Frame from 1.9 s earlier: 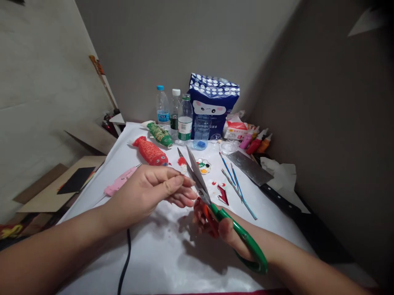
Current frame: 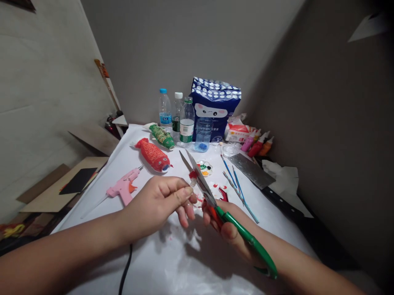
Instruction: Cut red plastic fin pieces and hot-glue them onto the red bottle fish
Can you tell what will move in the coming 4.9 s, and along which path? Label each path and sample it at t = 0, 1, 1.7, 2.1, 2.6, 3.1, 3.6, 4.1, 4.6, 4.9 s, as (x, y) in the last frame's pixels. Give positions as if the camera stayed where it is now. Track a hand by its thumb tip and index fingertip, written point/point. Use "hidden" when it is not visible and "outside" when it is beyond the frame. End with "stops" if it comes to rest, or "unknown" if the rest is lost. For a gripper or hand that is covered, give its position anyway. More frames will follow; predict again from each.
small red and clear plastic fin piece: (193, 178) (198, 170) (190, 172) (189, 173) (191, 175) (190, 175) (188, 174) (185, 171) stops
left hand: (196, 190)/(195, 205) (198, 183)/(202, 190) (183, 172)/(181, 187) (177, 173)/(174, 189) (179, 176)/(177, 192) (178, 175)/(175, 191) (174, 174)/(177, 181) (179, 166)/(181, 180) stops
right hand: (228, 226)/(208, 228) (227, 218)/(208, 228) (241, 230)/(202, 231) (243, 228)/(200, 234) (243, 224)/(201, 233) (241, 225)/(214, 232) (244, 220)/(224, 232) (233, 223)/(214, 236) (236, 228)/(204, 232) (240, 225)/(209, 231)

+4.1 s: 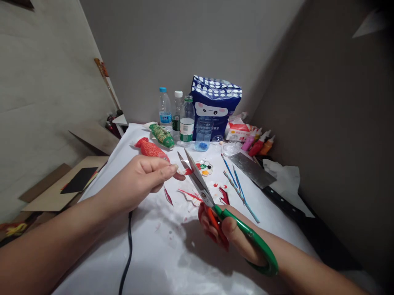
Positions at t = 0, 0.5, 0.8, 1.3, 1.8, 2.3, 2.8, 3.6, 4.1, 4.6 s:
small red and clear plastic fin piece: (185, 170) (185, 169) (185, 169) (186, 171) (186, 170) (184, 168) (180, 172) (182, 179) stops
left hand: (179, 165)/(181, 180) (178, 165)/(182, 181) (178, 166)/(184, 180) (178, 168)/(183, 181) (179, 170)/(182, 181) (172, 162)/(176, 170) (172, 160)/(163, 178) (180, 173)/(171, 186) stops
right hand: (234, 223)/(215, 235) (237, 228)/(205, 232) (241, 225)/(209, 230) (238, 225)/(211, 232) (239, 222)/(222, 232) (239, 229)/(221, 235) (233, 233)/(220, 238) (231, 232)/(214, 236) (229, 231)/(220, 237) (231, 237)/(211, 235)

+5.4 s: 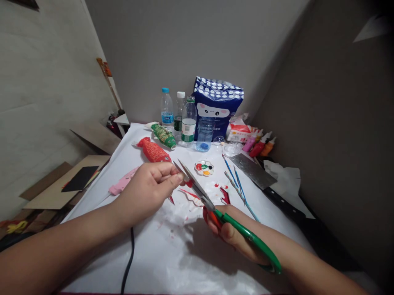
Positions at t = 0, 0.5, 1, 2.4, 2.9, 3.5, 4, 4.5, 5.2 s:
scissors with green and red handles: (212, 208) (209, 206) (209, 208) (209, 210) (211, 222) (210, 225) (210, 216) (212, 219) (213, 219)
small red and clear plastic fin piece: (188, 181) (187, 179) (186, 182) (187, 180) (189, 185) (190, 189) (188, 185) (193, 187) (196, 187)
left hand: (185, 176)/(174, 190) (181, 169)/(174, 181) (183, 172)/(173, 182) (180, 169)/(176, 189) (176, 178)/(171, 202) (176, 181)/(172, 206) (174, 166)/(160, 192) (174, 173)/(167, 197) (175, 179)/(171, 201)
right hand: (226, 228)/(221, 237) (232, 228)/(215, 238) (229, 233)/(219, 241) (230, 225)/(222, 248) (239, 242)/(220, 269) (237, 254)/(215, 269) (242, 242)/(218, 246) (261, 239)/(206, 257) (255, 238)/(207, 261)

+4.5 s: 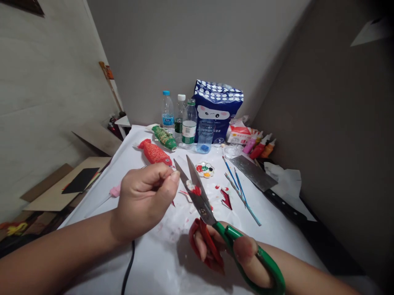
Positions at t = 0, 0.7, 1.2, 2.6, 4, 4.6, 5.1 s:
scissors with green and red handles: (212, 220) (213, 221) (214, 224) (209, 209) (216, 205) (208, 204) (213, 203)
small red and clear plastic fin piece: (193, 188) (196, 188) (195, 193) (193, 180) (193, 183) (193, 179) (190, 179)
left hand: (174, 175)/(167, 198) (175, 181)/(171, 202) (172, 181)/(164, 206) (193, 175)/(187, 187) (191, 182)/(192, 186) (195, 175)/(190, 188) (191, 176)/(186, 190)
right hand: (261, 241)/(206, 259) (254, 240)/(208, 264) (248, 247)/(215, 261) (222, 231)/(211, 238) (233, 224)/(223, 233) (217, 218)/(211, 239) (226, 222)/(221, 232)

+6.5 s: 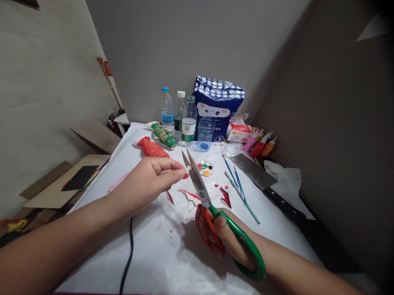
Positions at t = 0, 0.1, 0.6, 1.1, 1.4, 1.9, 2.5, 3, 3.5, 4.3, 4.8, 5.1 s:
left hand: (187, 170)/(186, 178) (186, 171)/(184, 180) (185, 175)/(183, 184) (183, 176)/(180, 187) (183, 177)/(179, 190) (183, 175)/(185, 183) (184, 178)/(181, 190) (183, 180)/(171, 196) (187, 177)/(191, 177) (185, 168)/(188, 174) (184, 169)/(182, 180) (183, 170)/(181, 180)
right hand: (220, 219)/(214, 244) (221, 221)/(210, 241) (232, 232)/(211, 237) (222, 224)/(218, 237) (217, 223)/(222, 234) (218, 225)/(218, 235) (230, 232)/(208, 228) (230, 225)/(219, 231) (237, 218)/(214, 239) (225, 222)/(212, 228) (237, 231)/(210, 230) (248, 231)/(216, 234)

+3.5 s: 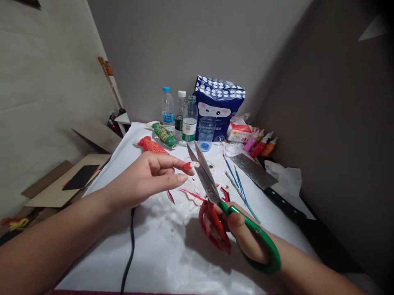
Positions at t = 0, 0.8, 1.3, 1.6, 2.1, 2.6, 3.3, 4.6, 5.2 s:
small red and clear plastic fin piece: (190, 166) (186, 168) (186, 168) (186, 168) (187, 169) (187, 170) (187, 170) (182, 168) (180, 169)
left hand: (189, 175)/(192, 175) (187, 166)/(190, 173) (185, 167)/(184, 178) (184, 169)/(182, 178) (184, 171)/(178, 182) (186, 170)/(180, 181) (187, 172)/(180, 183) (182, 171)/(184, 175) (180, 171)/(178, 180)
right hand: (238, 216)/(215, 236) (226, 219)/(213, 226) (238, 228)/(211, 228) (249, 228)/(217, 231) (241, 231)/(209, 228) (235, 228)/(206, 224) (250, 222)/(210, 236) (226, 218)/(219, 230) (229, 218)/(225, 230)

